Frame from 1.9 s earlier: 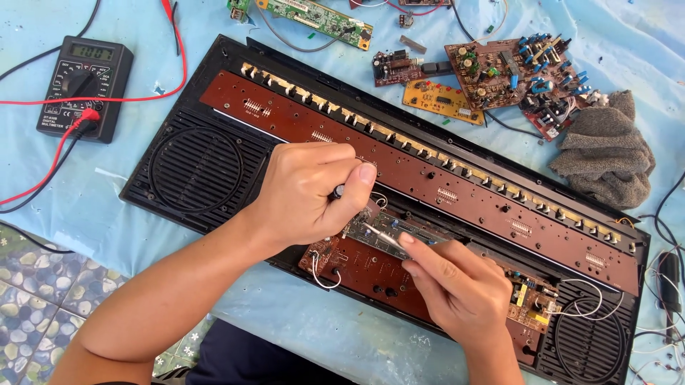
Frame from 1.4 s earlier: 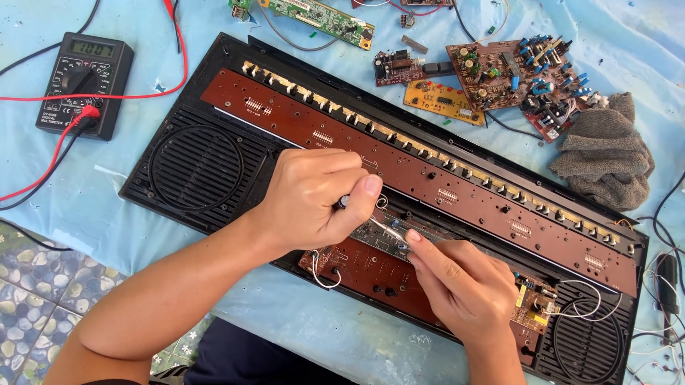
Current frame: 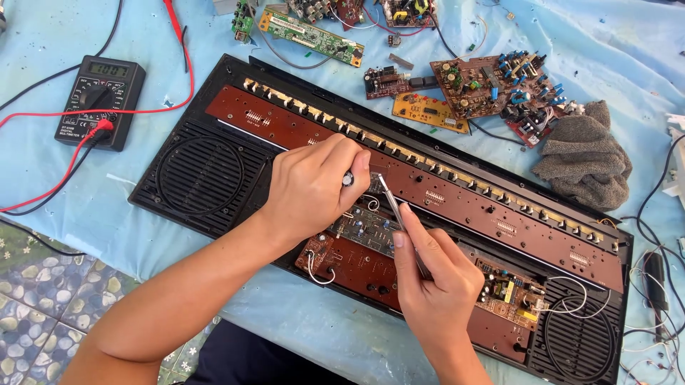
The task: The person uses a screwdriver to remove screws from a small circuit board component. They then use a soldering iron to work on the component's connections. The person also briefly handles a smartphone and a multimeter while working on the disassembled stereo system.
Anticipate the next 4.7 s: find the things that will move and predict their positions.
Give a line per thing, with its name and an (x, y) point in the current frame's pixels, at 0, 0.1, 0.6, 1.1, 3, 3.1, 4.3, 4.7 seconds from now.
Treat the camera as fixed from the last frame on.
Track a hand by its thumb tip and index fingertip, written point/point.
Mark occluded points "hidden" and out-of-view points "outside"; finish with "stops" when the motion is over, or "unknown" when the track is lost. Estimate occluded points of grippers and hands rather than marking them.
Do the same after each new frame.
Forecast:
small brown circuit board with capacitor: (363, 182) (363, 180) (361, 176) (366, 176) hidden hidden hidden (296, 304)
slim metal screwdriver: (401, 219) (400, 218) (391, 208) (398, 215) outside outside (249, 382) outside
left hand: (362, 151)/(347, 170) (361, 150)/(344, 170) (357, 146)/(338, 168) (364, 146)/(347, 164) (245, 240)/(231, 250) (232, 249)/(219, 260) unknown
right hand: (401, 233)/(405, 208) (399, 234)/(405, 209) (392, 229)/(398, 210) (399, 229)/(398, 203) outside outside outside/(233, 380) outside

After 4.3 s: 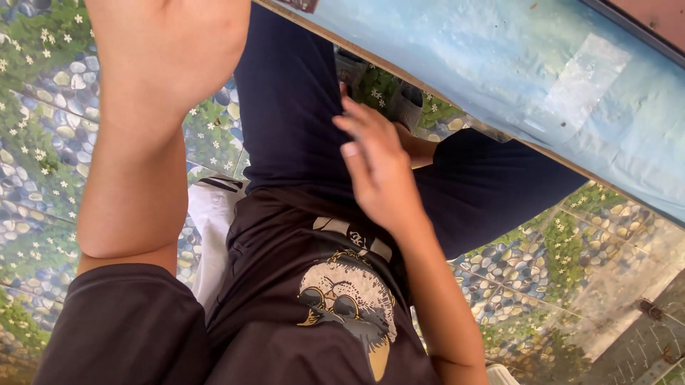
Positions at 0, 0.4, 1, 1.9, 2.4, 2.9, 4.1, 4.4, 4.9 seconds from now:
small brown circuit board with capacitor: hidden outside outside outside outside outside (504, 27) stops
slim metal screwdriver: (355, 128) outside outside outside outside outside outside outside outside
right hand: (349, 150)/(335, 125) outside/(642, 170) outside outside outside outside outside outside outside

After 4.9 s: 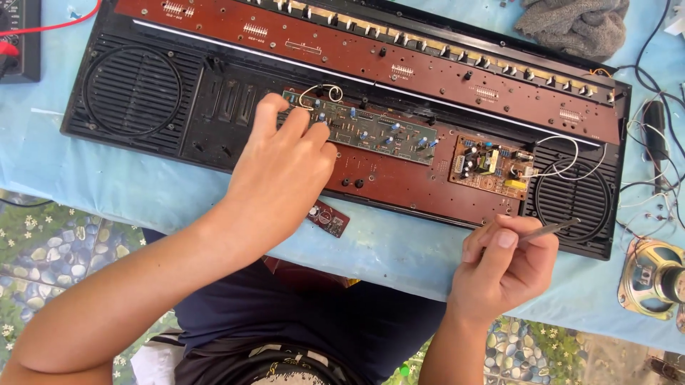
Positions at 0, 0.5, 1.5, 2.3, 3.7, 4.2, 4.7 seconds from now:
small brown circuit board with capacitor: (326, 218) (326, 218) (333, 236) (335, 240) (300, 253) (245, 252) (337, 254)
slim metal screwdriver: (537, 233) (512, 223) (387, 250) (376, 265) (362, 245) (359, 231) (491, 292)
right hand: (511, 229)/(501, 228) (513, 231)/(508, 216) (385, 251)/(388, 249) (377, 267)/(382, 263) (353, 243)/(351, 233) (357, 232)/(358, 233) (502, 298)/(487, 275)

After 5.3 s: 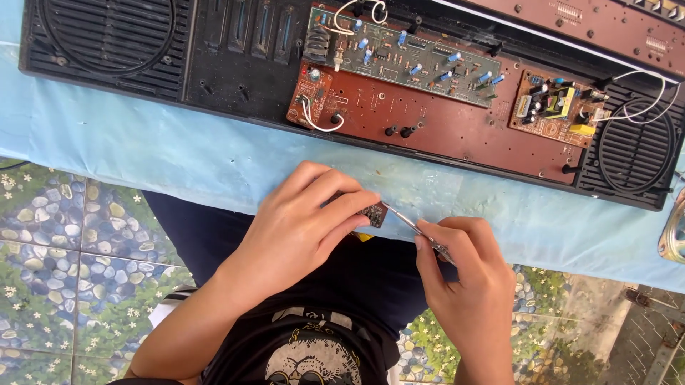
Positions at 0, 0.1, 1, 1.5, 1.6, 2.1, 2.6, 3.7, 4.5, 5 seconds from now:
slim metal screwdriver: (423, 233) (422, 237) (415, 236) (414, 240) (414, 240) (416, 233) (418, 228) (513, 236) (425, 204) (426, 206)
left hand: (368, 216)/(372, 205) (368, 216)/(375, 199) (363, 209)/(373, 206) (365, 210)/(376, 206) (366, 210)/(375, 206) (368, 217)/(379, 204) (370, 214)/(379, 195) (370, 206)/(377, 188) (363, 206)/(369, 195) (360, 199)/(366, 198)
right hand: (422, 237)/(420, 228) (419, 239)/(418, 232) (412, 237)/(417, 240) (410, 236)/(416, 248) (411, 235)/(417, 249) (415, 235)/(419, 242) (417, 230)/(423, 230) (482, 235)/(483, 238) (421, 202)/(425, 209) (422, 202)/(427, 207)

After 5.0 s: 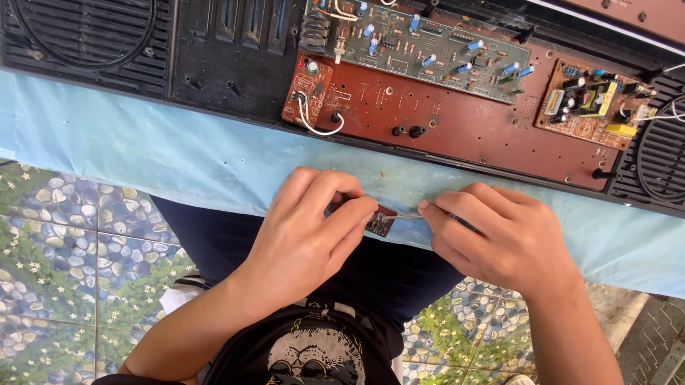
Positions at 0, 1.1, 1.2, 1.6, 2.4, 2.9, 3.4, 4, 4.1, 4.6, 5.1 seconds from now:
slim metal screwdriver: (433, 216) (426, 217) (427, 217) (427, 219) (426, 220) (423, 219) (427, 226) (430, 232) (428, 232) (432, 232) (436, 245)
left hand: (360, 208)/(367, 209) (358, 209)/(366, 208) (357, 210)/(366, 209) (355, 210)/(365, 210) (356, 210)/(366, 209) (356, 209)/(365, 208) (356, 209)/(361, 211) (366, 210)/(371, 213) (365, 210)/(372, 214) (365, 211)/(376, 209) (370, 214)/(368, 194)
right hand: (430, 212)/(435, 218) (417, 217)/(432, 219) (417, 218)/(432, 219) (416, 219)/(431, 219) (416, 216)/(430, 219) (414, 214)/(429, 221) (410, 220)/(438, 239) (413, 233)/(425, 231) (411, 234)/(425, 231) (414, 230)/(429, 228) (427, 243)/(436, 258)

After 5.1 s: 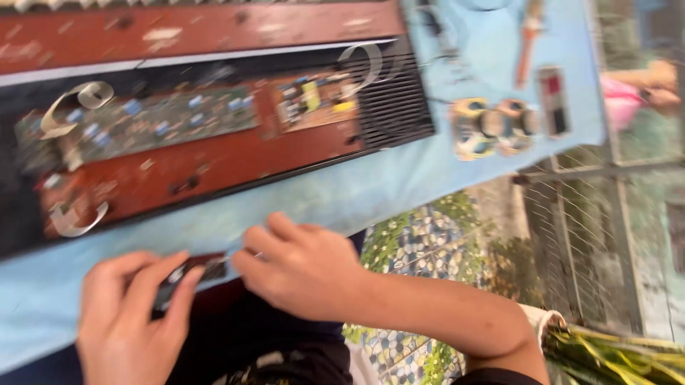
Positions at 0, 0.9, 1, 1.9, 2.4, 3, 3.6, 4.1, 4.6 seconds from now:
slim metal screwdriver: (253, 256) (240, 244) (239, 240) (241, 241) (225, 236) (219, 244) (233, 294) (250, 247) (259, 264)
left hand: (194, 265)/(179, 250) (193, 270)/(199, 256) (191, 268)/(194, 260) (189, 258)/(181, 261) (184, 265)/(180, 262) (181, 267)/(170, 269) (183, 268)/(172, 275) (190, 261)/(185, 260) (196, 261)/(195, 254)
right hand: (245, 259)/(258, 265) (234, 247)/(237, 243) (231, 239)/(236, 241) (225, 245)/(235, 241) (218, 226)/(255, 239) (216, 244)/(246, 239) (216, 291)/(231, 292) (245, 250)/(244, 247) (248, 265)/(239, 259)

